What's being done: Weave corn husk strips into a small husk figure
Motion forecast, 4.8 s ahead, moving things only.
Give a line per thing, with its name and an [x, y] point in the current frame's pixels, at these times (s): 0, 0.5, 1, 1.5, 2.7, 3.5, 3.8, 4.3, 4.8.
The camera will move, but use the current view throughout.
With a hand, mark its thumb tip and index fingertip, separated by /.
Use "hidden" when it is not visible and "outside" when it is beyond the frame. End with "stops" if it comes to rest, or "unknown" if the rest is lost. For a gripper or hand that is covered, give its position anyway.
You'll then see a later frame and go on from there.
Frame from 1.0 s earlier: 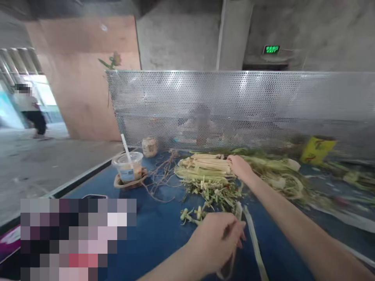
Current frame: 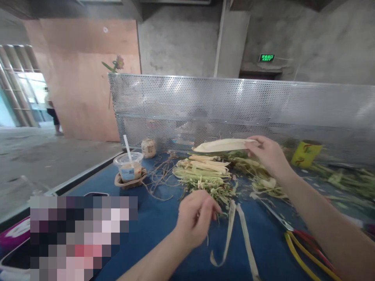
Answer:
wide pale corn husk: [224, 145] [230, 190] [239, 235] [242, 265] [255, 265] [237, 244] [227, 234] [248, 186] [288, 168]
thin corn husk strip: hidden hidden hidden hidden hidden hidden hidden [226, 194] [237, 239]
left hand: [211, 198]/[221, 216] [220, 192]/[217, 198] [229, 205]/[226, 213] [227, 199]/[222, 215] [235, 206]/[228, 212] [242, 213]/[232, 213] [229, 203]/[222, 211] [212, 184]/[208, 190] [229, 200]/[223, 207]
right hand: [245, 144]/[244, 144] [249, 169]/[249, 176] [246, 184]/[248, 189] [233, 201]/[236, 209] [238, 195]/[238, 207] [240, 189]/[244, 195] [234, 197]/[235, 193] [262, 174]/[266, 171] [307, 166]/[319, 172]

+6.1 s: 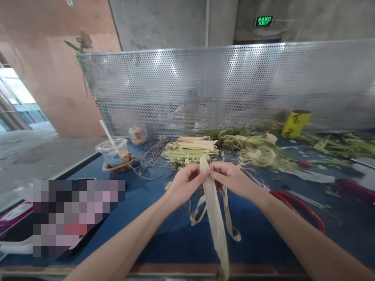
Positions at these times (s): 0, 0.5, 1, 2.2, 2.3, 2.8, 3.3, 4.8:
wide pale corn husk: [215, 215] [214, 214] [212, 215] [219, 212] [218, 214] [213, 214] [234, 162] [254, 155]
thin corn husk strip: hidden hidden hidden hidden hidden hidden [195, 170] [220, 210]
left hand: [211, 171]/[209, 176] [210, 175]/[208, 179] [209, 178]/[209, 179] [203, 181]/[198, 188] [205, 180]/[200, 187] [207, 175]/[201, 183] [200, 167]/[194, 175] [228, 163]/[229, 162]
right hand: [206, 173]/[211, 180] [206, 172]/[215, 181] [208, 176]/[216, 184] [211, 181]/[218, 186] [209, 180]/[217, 185] [211, 172]/[214, 183] [251, 139]/[254, 151] [251, 137]/[253, 142]

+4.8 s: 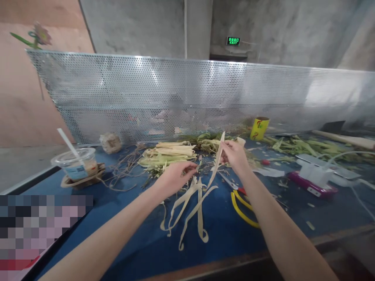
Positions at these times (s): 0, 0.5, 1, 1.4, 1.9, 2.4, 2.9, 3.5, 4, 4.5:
wide pale corn husk: [217, 160] [207, 164] [197, 164] [171, 145] [165, 148] hidden hidden hidden hidden hidden
bunch of pale corn husk strips: hidden hidden hidden hidden hidden [191, 216] [188, 211] [167, 227] [168, 219] [181, 212]
right hand: [220, 143]/[222, 148] [216, 152]/[217, 152] [213, 154]/[212, 154] [186, 141]/[186, 142] [220, 192]/[211, 189] [206, 183]/[203, 182] [204, 179]/[204, 176] [174, 174]/[182, 165] [181, 170]/[183, 163] [190, 162]/[193, 158]

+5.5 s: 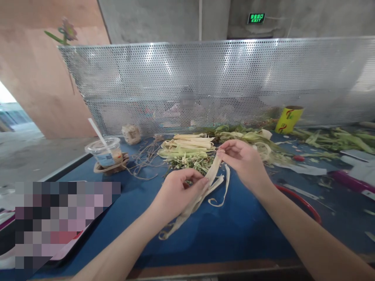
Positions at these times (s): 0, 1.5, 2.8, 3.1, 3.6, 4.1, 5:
bunch of pale corn husk strips: [195, 199] [187, 218] [216, 225] [208, 225] [204, 221] stops
narrow corn husk strip: [226, 186] [226, 186] [226, 186] [226, 186] [226, 186] [221, 192] hidden
left hand: [208, 180]/[207, 189] [201, 175]/[198, 178] [208, 177]/[203, 185] [209, 183]/[204, 187] [201, 178]/[198, 182] [199, 178]/[196, 182] [206, 182]/[202, 185]
right hand: [218, 154]/[221, 149] [225, 167]/[225, 167] [206, 171]/[211, 168] [205, 173]/[209, 170] [230, 160]/[231, 159] [226, 165]/[227, 164] [203, 172]/[206, 172]

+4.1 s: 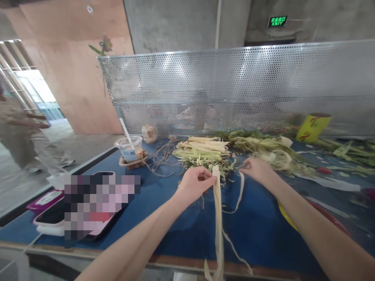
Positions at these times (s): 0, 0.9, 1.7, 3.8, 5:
bunch of pale corn husk strips: [219, 219] [219, 218] [218, 225] [258, 167] [250, 193]
yellow-handled scissors: [284, 212] [284, 212] [284, 212] hidden [292, 205]
left hand: [217, 178]/[213, 182] [223, 183]/[219, 186] [228, 178]/[222, 184] [300, 156]/[295, 161] [276, 157]/[274, 160]
right hand: [241, 170]/[242, 169] [222, 172]/[224, 174] [223, 173]/[224, 164] unknown

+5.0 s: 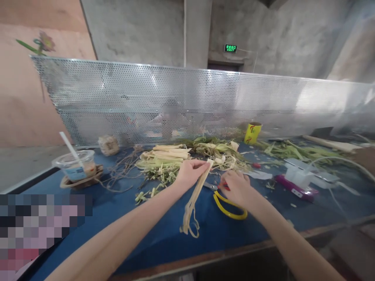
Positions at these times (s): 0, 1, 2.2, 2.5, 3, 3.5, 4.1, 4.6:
bunch of pale corn husk strips: [194, 197] [158, 184] [169, 184] [174, 173] [165, 170] [161, 169] [144, 175] [136, 175]
yellow-handled scissors: [224, 201] [215, 203] stops
left hand: [211, 164]/[212, 166] [149, 160]/[151, 160] [130, 179]/[137, 173] [154, 205]/[167, 205] [161, 199]/[165, 202] [163, 195]/[168, 195] [169, 190]/[170, 194] [163, 184]/[165, 186]
right hand: [218, 185]/[220, 186] [154, 186]/[153, 190] [183, 185]/[182, 189] [184, 180]/[183, 184] [178, 178]/[177, 182] [168, 179]/[168, 182] [162, 184]/[167, 174] [162, 188]/[160, 181]

